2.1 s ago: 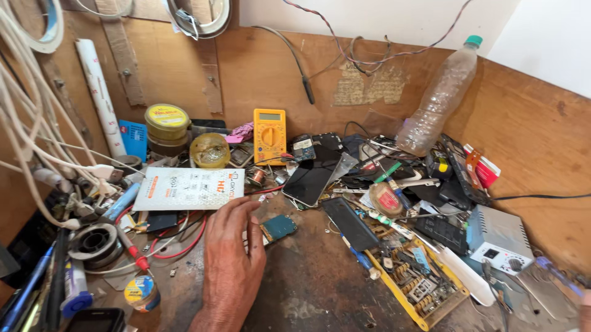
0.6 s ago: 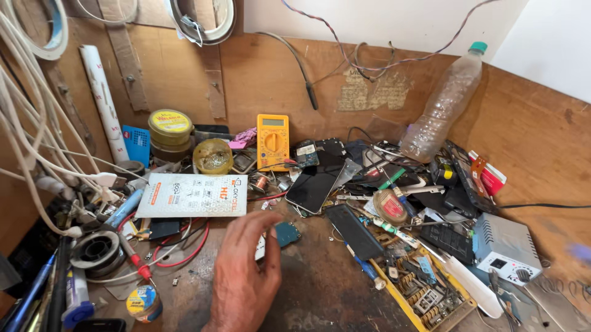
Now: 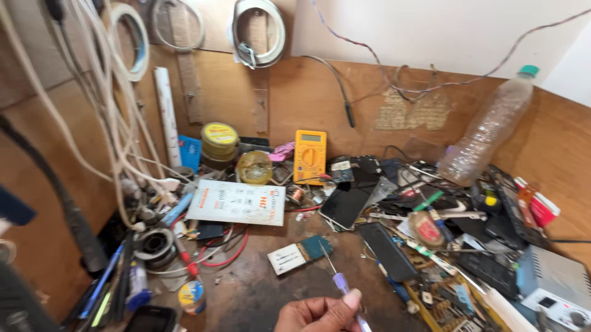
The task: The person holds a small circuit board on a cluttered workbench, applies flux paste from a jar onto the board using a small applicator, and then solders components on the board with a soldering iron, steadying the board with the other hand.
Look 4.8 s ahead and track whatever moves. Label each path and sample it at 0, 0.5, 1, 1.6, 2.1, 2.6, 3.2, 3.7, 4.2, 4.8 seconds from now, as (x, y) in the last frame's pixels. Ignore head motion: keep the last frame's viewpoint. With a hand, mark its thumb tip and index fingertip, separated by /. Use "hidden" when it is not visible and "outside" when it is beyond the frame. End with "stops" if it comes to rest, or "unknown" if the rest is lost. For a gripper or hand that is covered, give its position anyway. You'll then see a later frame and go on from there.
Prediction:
purple soldering iron: (348, 295) (368, 275) (396, 227) (465, 167) (425, 155) (360, 249) (360, 260) (352, 258) stops
small teal circuit board with white display: (300, 255) (300, 255) (300, 255) (300, 246) (298, 248) (295, 242) stops
left hand: (354, 296)/(350, 324) (350, 256)/(355, 272) (311, 260)/(296, 227) (295, 261)/(282, 226) (294, 260)/(281, 228) (290, 255)/(279, 231) (293, 255)/(284, 228) stops
right hand: (382, 293)/(370, 292) (367, 272)/(352, 266) (390, 221)/(379, 207) (456, 165)/(455, 174) (404, 148)/(401, 147) (344, 241)/(342, 240) (339, 251)/(338, 246) (333, 252)/(330, 241) stops

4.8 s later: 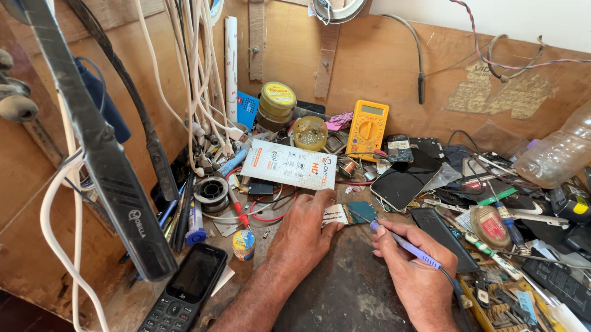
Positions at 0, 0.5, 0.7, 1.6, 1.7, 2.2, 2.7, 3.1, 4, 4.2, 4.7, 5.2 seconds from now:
purple soldering iron: (402, 243) (406, 246) (407, 248) (421, 254) (425, 250) (423, 248) (422, 245) (422, 245) (423, 247) (425, 246) (425, 246) (444, 252)
flat white printed package: (289, 165) (289, 165) (289, 165) (289, 165) (289, 165) (290, 165) (284, 150) (278, 137) (275, 143) stops
small teal circuit board with white display: (345, 214) (347, 214) (347, 215) (348, 215) (347, 214) (369, 223) stops
left hand: (338, 225)/(332, 196) (339, 225)/(332, 194) (339, 226)/(331, 195) (338, 226)/(332, 197) (338, 226)/(331, 198) (312, 199)/(322, 182) (292, 143)/(293, 142) (313, 173)/(312, 173) (312, 182)/(313, 180) (311, 174)/(308, 176) (316, 176)/(312, 178) (365, 215)/(357, 211)
right hand: (381, 233)/(381, 222) (384, 236)/(383, 226) (385, 238)/(384, 228) (401, 238)/(400, 230) (404, 235)/(404, 227) (404, 232)/(406, 222) (405, 229)/(406, 221) (405, 230)/(406, 220) (406, 231)/(408, 221) (407, 232)/(407, 221) (406, 232)/(408, 222) (424, 224)/(422, 208)

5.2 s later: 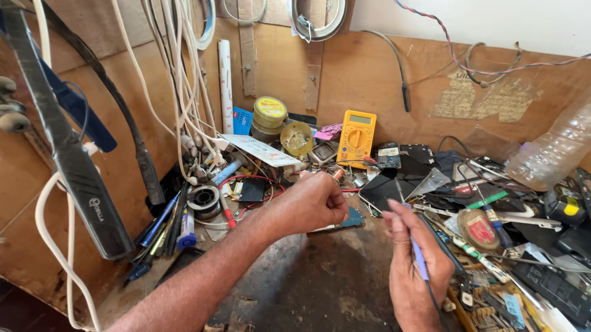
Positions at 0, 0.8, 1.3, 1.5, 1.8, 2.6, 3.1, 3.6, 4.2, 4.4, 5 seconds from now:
purple soldering iron: (416, 247) (400, 244) (405, 245) (409, 245) (436, 251) (435, 269) (428, 267) (427, 266) (428, 267) (427, 266) (448, 269)
left hand: (343, 215)/(337, 212) (345, 228)/(341, 224) (363, 239)/(363, 230) (362, 231)/(358, 229) (344, 228)/(341, 229) (353, 240)/(348, 239) (353, 240)/(349, 239) (353, 240)/(350, 239) (354, 241)/(349, 239) (353, 240)/(350, 240) (348, 228)/(346, 226)
right hand: (396, 221)/(395, 206) (367, 238)/(372, 223) (373, 233)/(376, 227) (376, 234)/(380, 229) (404, 226)/(408, 219) (410, 252)/(411, 248) (403, 250)/(406, 248) (401, 251)/(404, 248) (402, 250)/(405, 249) (401, 250)/(404, 249) (425, 247)/(424, 242)

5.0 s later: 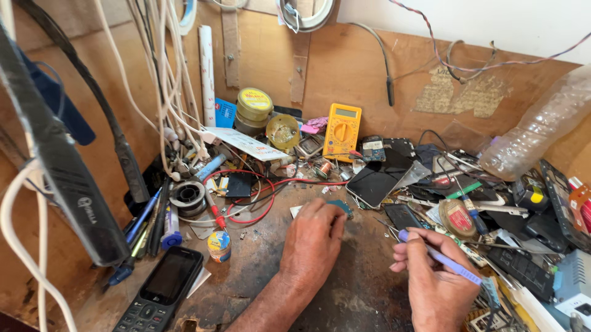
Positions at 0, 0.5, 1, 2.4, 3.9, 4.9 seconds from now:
purple soldering iron: (434, 255) (430, 249) (421, 255) (419, 253) (421, 253) (415, 246)
left hand: (340, 219)/(337, 218) (332, 211)/(332, 208) (343, 229)/(338, 229) (342, 228)/(340, 228) (350, 231)/(345, 230) (322, 220)/(318, 192)
right hand: (413, 235)/(412, 231) (408, 231)/(407, 227) (395, 240)/(397, 237) (393, 240)/(395, 237) (397, 241)/(400, 236) (395, 233)/(398, 225)

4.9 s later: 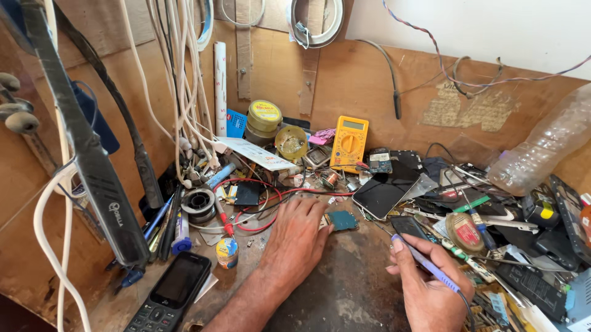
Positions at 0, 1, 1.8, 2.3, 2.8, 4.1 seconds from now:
purple soldering iron: (420, 259) (383, 235) (378, 236) (379, 238) stops
left hand: (327, 230)/(324, 203) (321, 231)/(312, 211) stops
right hand: (400, 245)/(403, 237) (362, 225)/(358, 220) (356, 226)/(354, 220) (356, 229)/(355, 223) stops

